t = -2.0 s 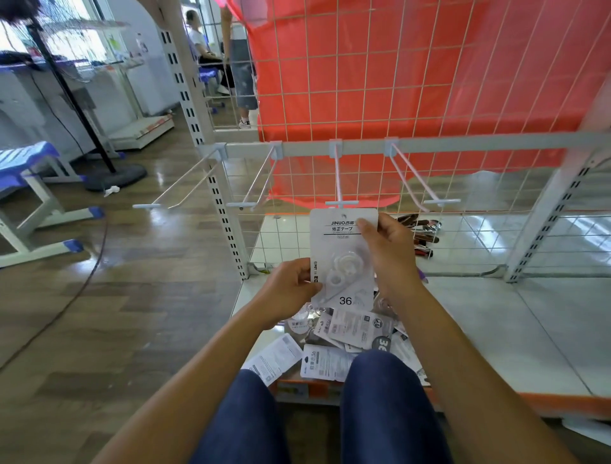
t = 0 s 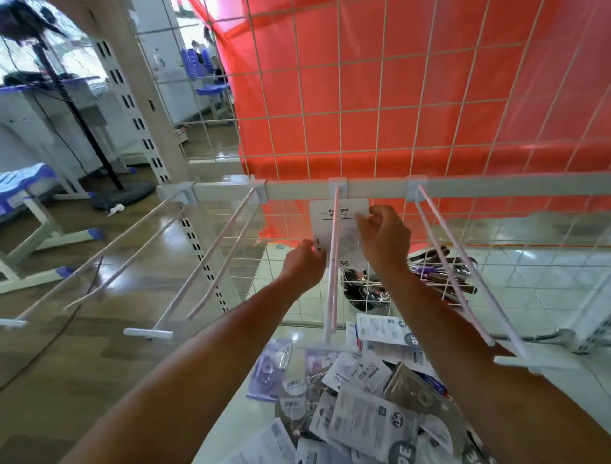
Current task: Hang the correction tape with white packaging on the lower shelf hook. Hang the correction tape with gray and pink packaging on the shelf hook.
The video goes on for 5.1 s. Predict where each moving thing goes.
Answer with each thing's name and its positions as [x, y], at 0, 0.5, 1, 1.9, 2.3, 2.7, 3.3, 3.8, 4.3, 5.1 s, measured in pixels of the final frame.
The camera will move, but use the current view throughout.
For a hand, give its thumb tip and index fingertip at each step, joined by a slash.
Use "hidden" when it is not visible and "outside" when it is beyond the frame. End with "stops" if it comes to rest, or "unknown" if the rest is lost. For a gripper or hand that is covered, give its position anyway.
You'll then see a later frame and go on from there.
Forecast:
right hand: [357, 212]/[367, 212] [328, 319]/[337, 312] [252, 404]/[256, 363] unknown

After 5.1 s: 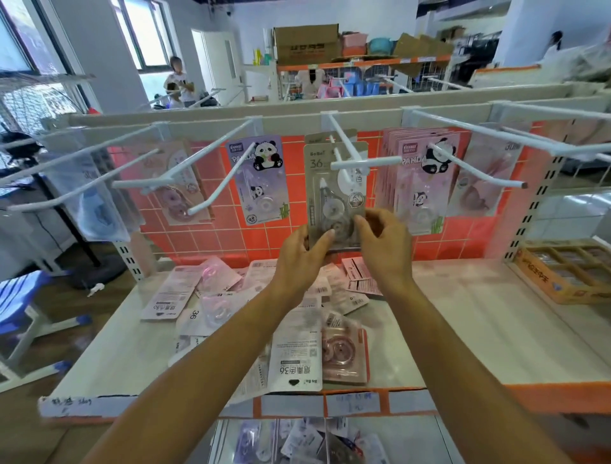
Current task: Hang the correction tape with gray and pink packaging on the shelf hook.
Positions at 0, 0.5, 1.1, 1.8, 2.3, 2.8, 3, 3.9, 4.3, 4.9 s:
gray correction tape pack: [336, 196] [330, 179] [329, 185] [329, 185] [329, 185] [329, 185] [329, 185] [329, 185] [329, 185] hidden
gray correction tape pack: [297, 346] [297, 346] [297, 346] [312, 315] [341, 298] [348, 266] [354, 247] [346, 229] [345, 216] [334, 184]
left hand: [331, 231]/[331, 231] [325, 216]/[331, 220] [295, 335]/[315, 307] [275, 307]/[294, 308] [324, 352]/[321, 326] [324, 323]/[330, 307] [327, 308]/[333, 293] [318, 285]/[330, 272] [320, 266]/[326, 257] [317, 224]/[323, 235]
right hand: [357, 212]/[356, 206] [346, 218]/[350, 213] [335, 335]/[321, 304] [338, 318]/[325, 306] [371, 277]/[361, 287] [384, 254]/[379, 260] [390, 244]/[382, 252] [376, 256]/[366, 258] [369, 255]/[361, 265] [359, 212]/[354, 239]

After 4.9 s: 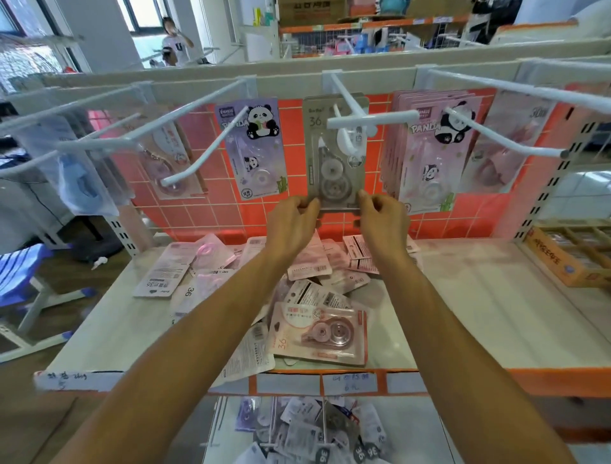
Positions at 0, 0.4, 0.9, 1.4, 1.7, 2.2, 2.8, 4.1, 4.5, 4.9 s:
pink correction tape pack: [320, 334] [320, 334] [320, 334] [328, 347] [330, 333] [284, 316] [145, 296] [36, 233] [83, 217] [155, 172]
left hand: [316, 199]/[323, 211] [316, 212]/[317, 224] [331, 312]/[328, 279] [328, 365]/[320, 308] [337, 366]/[331, 306] [307, 345]/[278, 301] [178, 335]/[167, 282] [54, 285]/[53, 267] [85, 269]/[78, 257] [138, 208]/[146, 214]
right hand: [362, 187]/[356, 215] [356, 199]/[357, 204] [333, 306]/[335, 285] [332, 328]/[337, 316] [347, 318]/[343, 304] [319, 313]/[316, 304] [201, 305]/[191, 291] [107, 281]/[87, 276] [138, 259]/[124, 260] [176, 198]/[182, 216]

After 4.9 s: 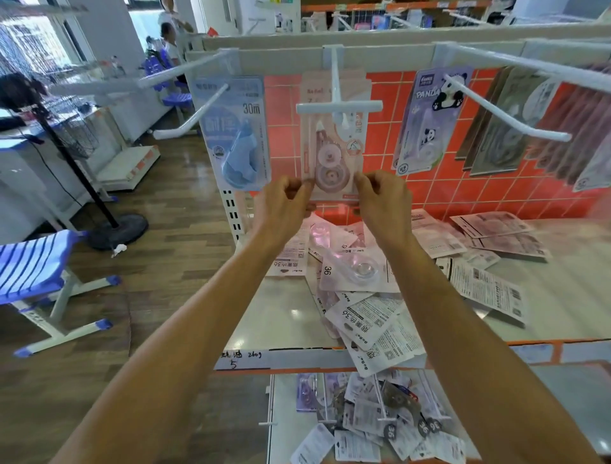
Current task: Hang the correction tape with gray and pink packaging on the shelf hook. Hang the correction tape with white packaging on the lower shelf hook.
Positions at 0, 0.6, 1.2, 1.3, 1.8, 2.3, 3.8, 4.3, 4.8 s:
pink correction tape pack: [333, 144] [332, 127] [332, 127] [332, 127] [332, 127] [332, 127] hidden hidden hidden
white correction tape pack: [357, 270] [357, 270] [358, 276] [361, 277] [385, 270] [456, 263] [410, 449] [389, 428] [383, 418]
left hand: [310, 181]/[309, 189] [329, 215]/[320, 209] [368, 298]/[347, 257] [368, 301]/[348, 256] [375, 298]/[353, 238] [436, 315]/[433, 276] [389, 456]/[385, 454] [372, 439]/[370, 443] [369, 430]/[374, 422]
right hand: [358, 171]/[354, 190] [357, 205]/[354, 201] [359, 260]/[372, 250] [365, 258]/[376, 250] [408, 254]/[403, 251] [485, 277]/[479, 281] [423, 458]/[422, 458] [401, 431]/[400, 436] [396, 425]/[394, 421]

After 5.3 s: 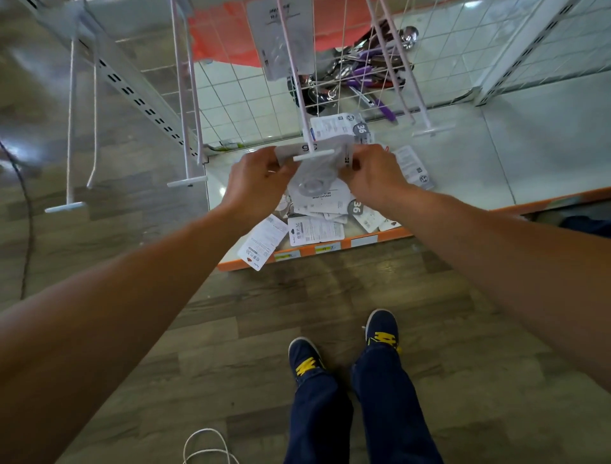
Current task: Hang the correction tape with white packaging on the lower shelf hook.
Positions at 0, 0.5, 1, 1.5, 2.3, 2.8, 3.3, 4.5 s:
white correction tape pack: [315, 172] [307, 183] [309, 186] [311, 188] [309, 156] [292, 80] hidden outside
left hand: [297, 157]/[309, 152] [275, 178]/[277, 178] [300, 197]/[298, 174] [289, 199]/[294, 179] [290, 143]/[292, 137] [278, 61]/[274, 70] unknown
right hand: [336, 163]/[337, 174] [339, 201]/[344, 206] [312, 172]/[316, 176] [321, 159]/[325, 158] [316, 131]/[321, 136] [307, 54]/[316, 49] unknown

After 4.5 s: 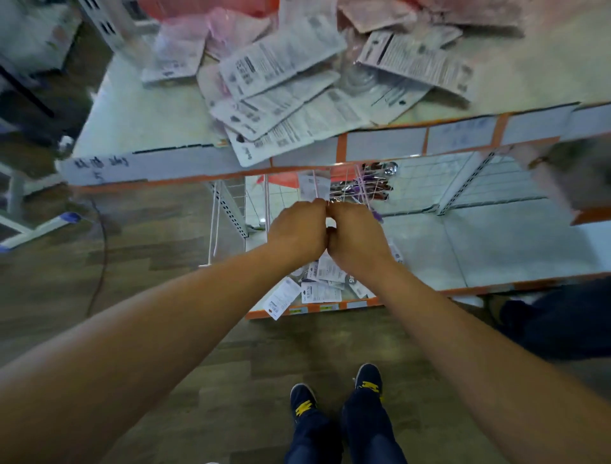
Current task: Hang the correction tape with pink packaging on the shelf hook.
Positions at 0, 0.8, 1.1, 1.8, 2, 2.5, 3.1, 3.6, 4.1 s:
pink correction tape pack: [301, 129] [301, 129] [292, 113] [331, 55] [337, 25] outside outside outside outside
left hand: [322, 223]/[323, 207] [250, 159]/[261, 137] [263, 120]/[265, 116] [302, 97]/[280, 64] [312, 91]/[312, 66] outside outside outside outside
right hand: [330, 227]/[319, 213] [308, 164]/[305, 120] [310, 104]/[307, 99] [370, 40]/[358, 35] [382, 6]/[367, 16] outside outside outside outside

